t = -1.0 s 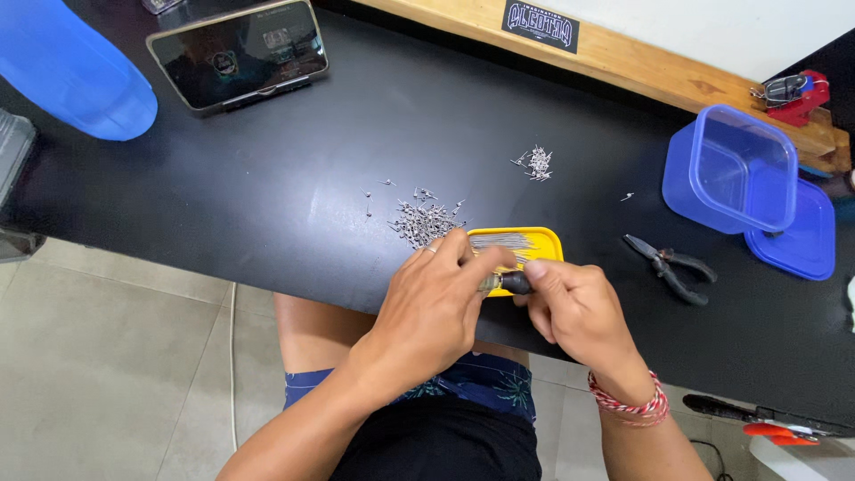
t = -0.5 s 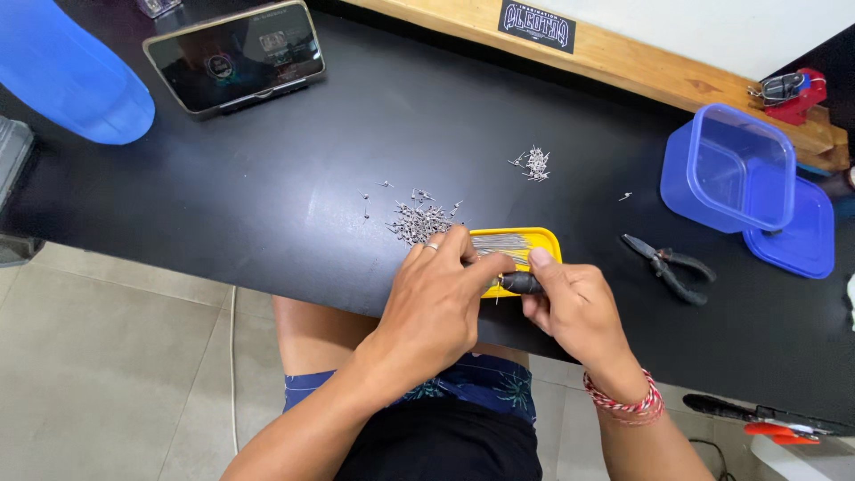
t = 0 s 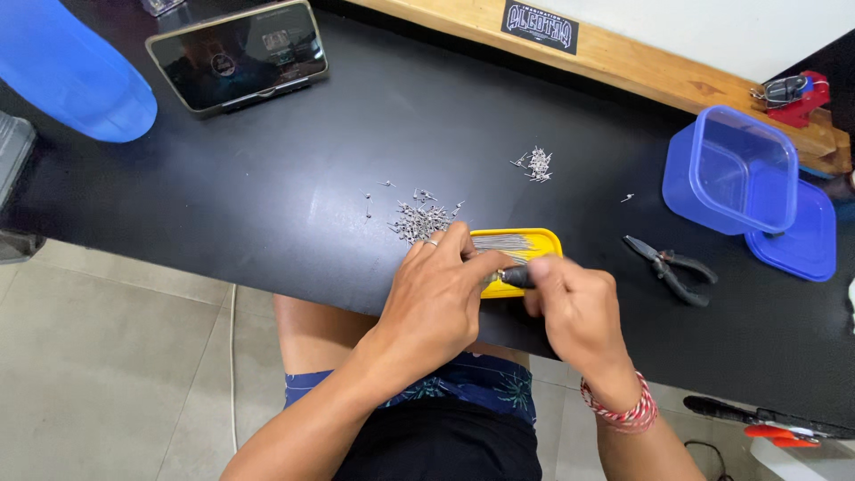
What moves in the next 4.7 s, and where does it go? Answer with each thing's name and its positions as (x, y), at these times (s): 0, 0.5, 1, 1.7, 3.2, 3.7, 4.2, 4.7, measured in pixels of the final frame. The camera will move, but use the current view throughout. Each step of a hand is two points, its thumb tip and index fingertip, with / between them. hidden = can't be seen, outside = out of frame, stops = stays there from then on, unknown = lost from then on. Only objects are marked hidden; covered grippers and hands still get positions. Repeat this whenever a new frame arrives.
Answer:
black-handled tool with brass tip: (477, 268) (473, 260) (409, 235) (487, 286) (480, 281) (481, 270) stops
black cylindrical winding tool: (518, 277) (568, 254) (562, 275) (552, 308) (518, 281) (516, 270) stops
thin metal wire pin: hidden hidden hidden (514, 298) (498, 305) (493, 286) (499, 269) hidden
left hand: (482, 274)/(505, 272) (486, 275)/(490, 248) (424, 241)/(409, 231) (485, 293)/(513, 279) (478, 294)/(488, 273) (468, 269)/(492, 267) (471, 273)/(494, 262) (475, 279)/(493, 260)
right hand: (538, 255)/(532, 310) (562, 269)/(571, 244) (511, 257)/(514, 260) (525, 299)/(525, 300) (519, 297)/(518, 264) (515, 284)/(522, 261) (520, 277)/(523, 264) (526, 267)/(519, 273)

